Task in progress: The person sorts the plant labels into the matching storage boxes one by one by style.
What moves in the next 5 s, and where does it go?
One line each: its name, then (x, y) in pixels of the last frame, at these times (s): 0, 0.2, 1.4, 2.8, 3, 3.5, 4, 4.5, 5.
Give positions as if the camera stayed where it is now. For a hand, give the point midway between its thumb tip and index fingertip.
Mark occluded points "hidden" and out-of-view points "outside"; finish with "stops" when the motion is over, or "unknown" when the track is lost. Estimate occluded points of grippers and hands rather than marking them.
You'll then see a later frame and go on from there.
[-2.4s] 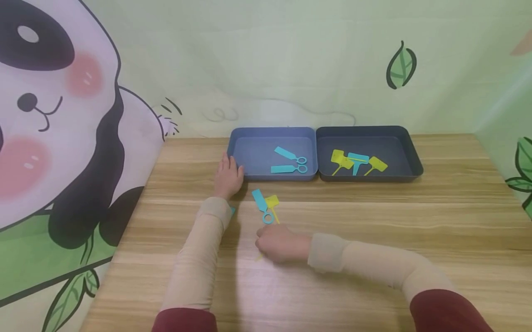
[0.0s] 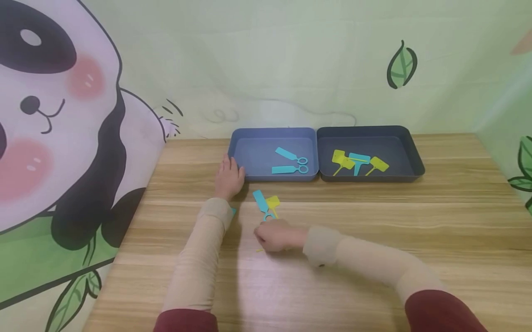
yellow T-shaped plant label: hidden (286, 243) (284, 241) (290, 234) (297, 222) (312, 186) (333, 162) (350, 148) (363, 146)
right hand: (263, 236) (272, 226) (286, 233) (291, 220) (295, 211) (310, 180) (331, 158) (350, 148) (360, 149)

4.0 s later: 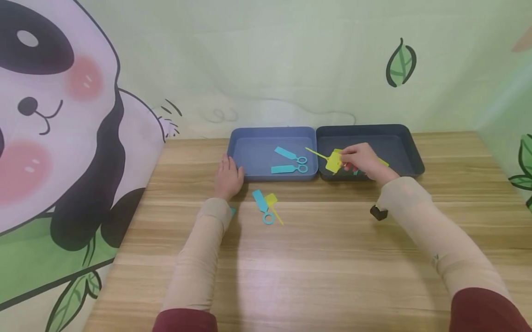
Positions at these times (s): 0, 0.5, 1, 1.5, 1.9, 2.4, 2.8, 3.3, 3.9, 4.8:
yellow T-shaped plant label: (332, 161) (349, 147) (363, 145) (368, 152) stops
right hand: (330, 157) (349, 147) (360, 148) (367, 154) (369, 158) (365, 151) (342, 143) (296, 164) (273, 190) (266, 195)

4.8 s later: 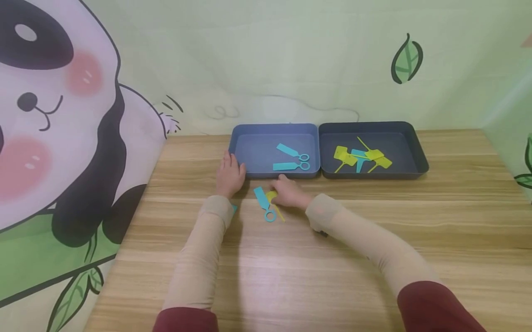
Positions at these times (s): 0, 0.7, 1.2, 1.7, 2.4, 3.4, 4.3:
yellow T-shaped plant label: (272, 196) (273, 197) (273, 197) (272, 197) (269, 207) (266, 204) (264, 204)
right hand: (268, 193) (271, 191) (272, 190) (274, 190) (277, 192) (273, 202) (272, 202)

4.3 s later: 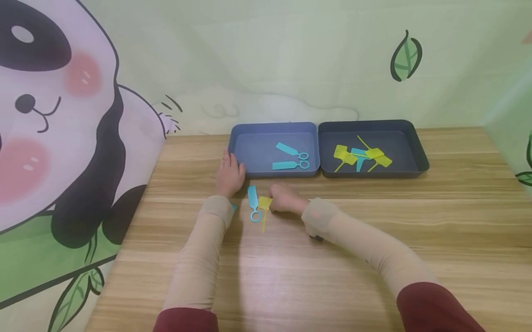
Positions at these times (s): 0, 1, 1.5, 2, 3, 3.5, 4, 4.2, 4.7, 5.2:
yellow T-shaped plant label: (264, 204) (272, 190) (299, 152) (351, 130) (362, 145) (358, 149) stops
right hand: (272, 202) (275, 187) (301, 155) (338, 139) (355, 150) (356, 151) (344, 139) (332, 142) (285, 172) (262, 202)

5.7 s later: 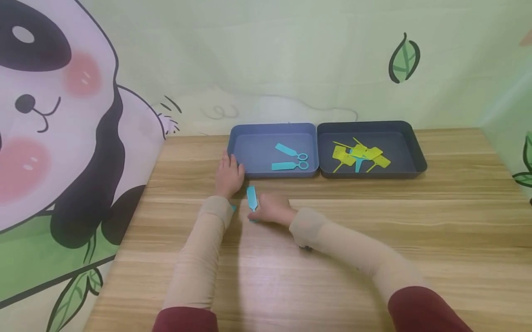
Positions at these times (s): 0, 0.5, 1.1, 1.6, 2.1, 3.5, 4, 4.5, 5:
teal ring-ended plant label: (253, 201) (256, 200) (267, 198) (266, 194) (281, 162) (289, 150) (286, 154) stops
right hand: (254, 211) (263, 206) (270, 205) (272, 196) (282, 171) (287, 160) (286, 160) (289, 154) (277, 157)

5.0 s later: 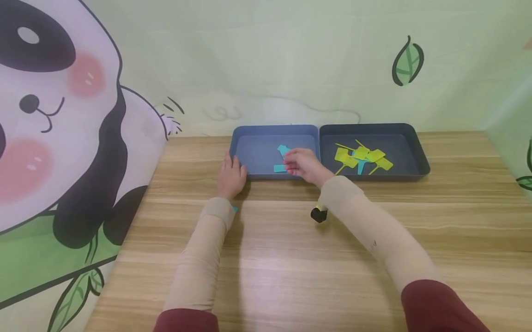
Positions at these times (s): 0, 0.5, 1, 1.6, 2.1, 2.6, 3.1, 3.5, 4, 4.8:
right hand: (279, 159) (261, 181) (275, 171) (329, 145) (384, 143) (406, 157) stops

